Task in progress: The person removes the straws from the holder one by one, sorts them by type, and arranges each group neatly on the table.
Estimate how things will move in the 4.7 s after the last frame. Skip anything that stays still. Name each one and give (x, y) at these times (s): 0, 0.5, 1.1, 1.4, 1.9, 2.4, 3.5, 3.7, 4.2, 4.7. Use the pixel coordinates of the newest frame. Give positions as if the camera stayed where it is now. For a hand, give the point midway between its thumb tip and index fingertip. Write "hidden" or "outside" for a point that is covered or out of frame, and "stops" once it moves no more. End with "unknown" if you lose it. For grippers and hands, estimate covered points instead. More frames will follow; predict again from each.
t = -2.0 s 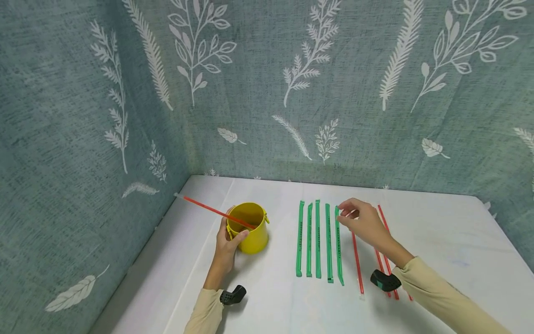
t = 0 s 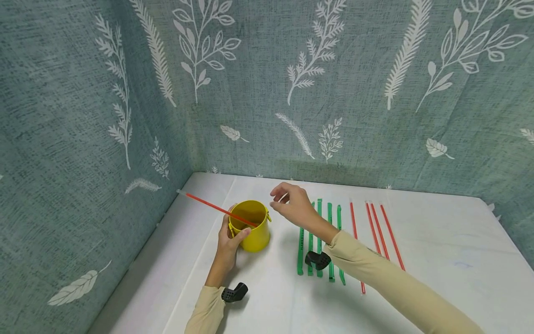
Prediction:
red wrapped straw: (220, 210) (220, 210) (220, 210) (220, 209) (226, 207) (247, 185) (303, 163) (322, 167) (352, 178) (375, 192)
right hand: (264, 200) (243, 199) (217, 207) (220, 211) (223, 210) (240, 185) (294, 165) (312, 167) (343, 176) (365, 185)

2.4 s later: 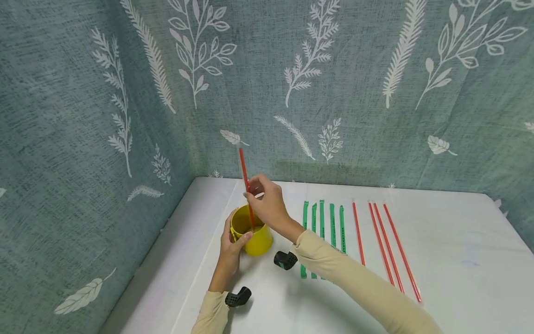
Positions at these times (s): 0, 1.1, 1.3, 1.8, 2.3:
red wrapped straw: (247, 188) (301, 165) (320, 169) (351, 179) (375, 191)
right hand: (239, 189) (291, 167) (310, 169) (341, 177) (364, 185)

